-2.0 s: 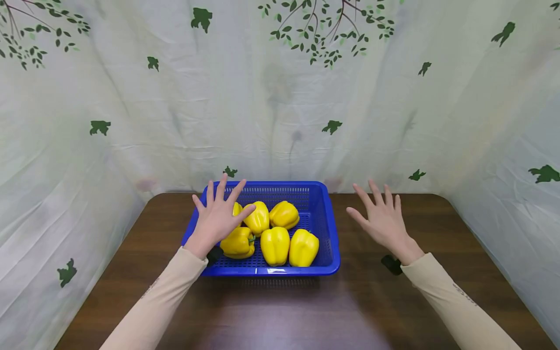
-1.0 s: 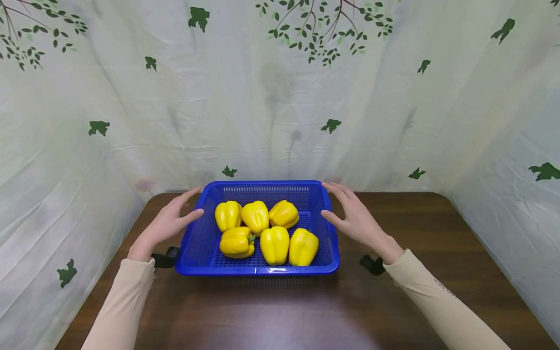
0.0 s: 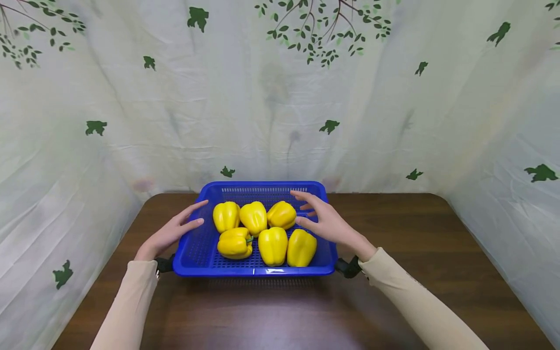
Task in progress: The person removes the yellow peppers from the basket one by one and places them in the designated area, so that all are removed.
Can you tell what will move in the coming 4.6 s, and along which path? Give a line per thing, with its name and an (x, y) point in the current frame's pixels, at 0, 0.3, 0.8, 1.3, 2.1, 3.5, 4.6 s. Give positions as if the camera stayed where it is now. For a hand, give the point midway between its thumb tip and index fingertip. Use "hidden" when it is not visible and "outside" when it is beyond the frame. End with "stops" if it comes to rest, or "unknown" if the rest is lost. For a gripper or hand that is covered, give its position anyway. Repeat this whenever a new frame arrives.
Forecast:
yellow bell pepper: (272, 246) (272, 246) (272, 246) (272, 246) (272, 244) (269, 229) (286, 216)
right hand: (284, 205) (282, 204) (271, 204) (267, 219) (263, 235) (264, 222) (280, 207)

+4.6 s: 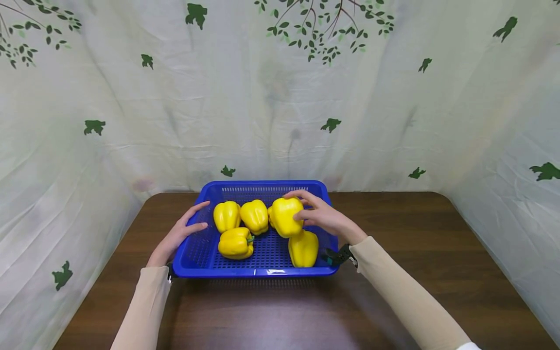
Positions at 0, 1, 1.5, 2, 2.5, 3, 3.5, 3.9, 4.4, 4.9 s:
yellow bell pepper: (287, 217) (316, 208) (328, 205) (339, 205) (350, 205) (356, 208) (355, 212) (354, 216) stops
right hand: (281, 207) (310, 195) (323, 192) (335, 193) (347, 193) (352, 196) (351, 201) (350, 206) stops

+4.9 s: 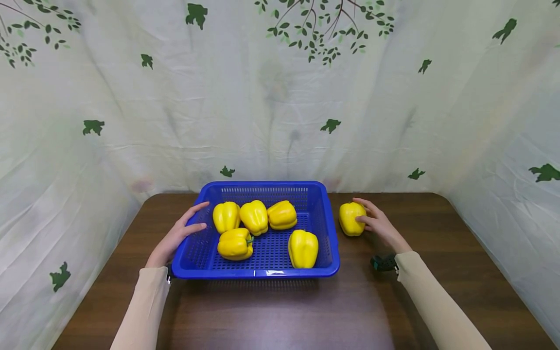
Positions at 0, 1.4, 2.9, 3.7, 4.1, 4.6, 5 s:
yellow bell pepper: (303, 249) (303, 249) (303, 249) (294, 247) stops
right hand: (347, 208) (341, 196) (290, 220) (279, 228) (284, 230) (278, 234) (274, 238)

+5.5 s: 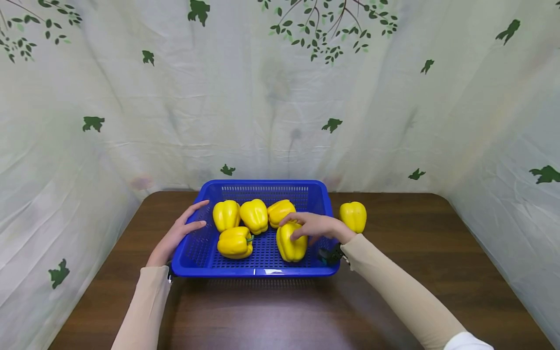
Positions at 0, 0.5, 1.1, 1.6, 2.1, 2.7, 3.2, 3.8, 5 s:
yellow bell pepper: (291, 241) (291, 231) (294, 223) (299, 222) (306, 219) (319, 214) (330, 213) (345, 211) (373, 211)
right hand: (277, 232) (280, 220) (287, 212) (293, 210) (302, 207) (317, 202) (328, 200) (344, 198) (373, 198)

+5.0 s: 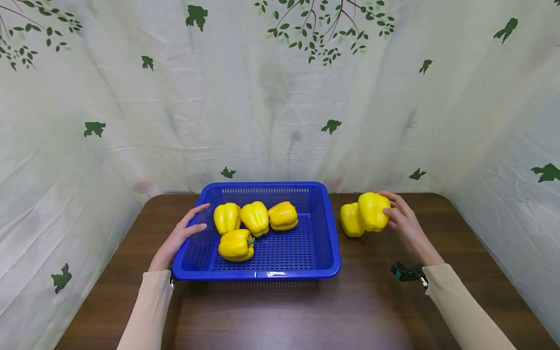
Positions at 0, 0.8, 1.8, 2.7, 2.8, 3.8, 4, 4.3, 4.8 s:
right hand: (373, 199) (384, 202) (382, 208) (384, 207) (386, 205) (370, 198) (361, 198) (346, 196) (325, 190)

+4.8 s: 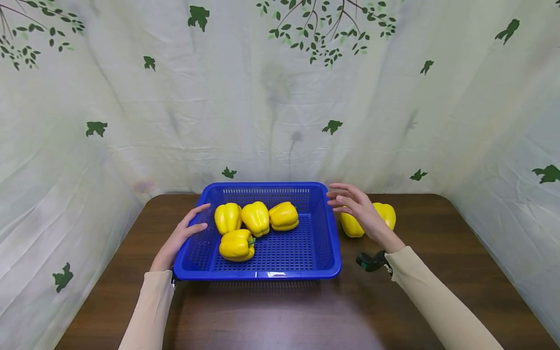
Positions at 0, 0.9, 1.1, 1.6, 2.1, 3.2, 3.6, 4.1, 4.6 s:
right hand: (326, 191) (290, 190) (285, 195) (283, 206) (277, 210) (278, 211) (278, 212) (277, 211) (278, 207)

